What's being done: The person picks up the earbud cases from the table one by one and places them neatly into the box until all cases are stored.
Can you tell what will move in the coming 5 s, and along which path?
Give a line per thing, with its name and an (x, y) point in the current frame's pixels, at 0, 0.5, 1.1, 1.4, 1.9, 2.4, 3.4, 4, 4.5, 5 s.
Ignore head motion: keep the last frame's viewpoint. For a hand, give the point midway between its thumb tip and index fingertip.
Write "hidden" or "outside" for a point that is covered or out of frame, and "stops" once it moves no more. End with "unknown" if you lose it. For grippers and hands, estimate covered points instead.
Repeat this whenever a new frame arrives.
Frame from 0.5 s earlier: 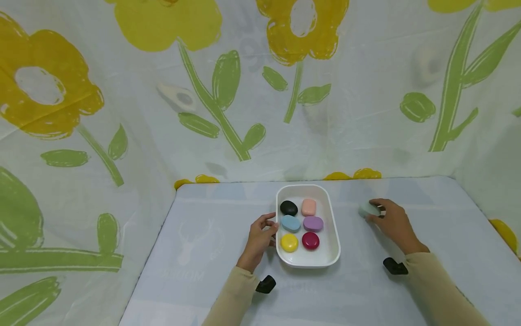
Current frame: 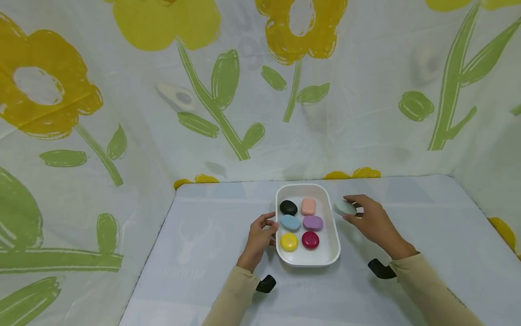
pale mint green earbud case: (345, 208) (326, 215) (313, 238) (312, 244) (311, 251) (308, 254) stops
right hand: (344, 209) (324, 218) (310, 241) (308, 249) (308, 256) (307, 257) (328, 235) (348, 232) (357, 231) (363, 230)

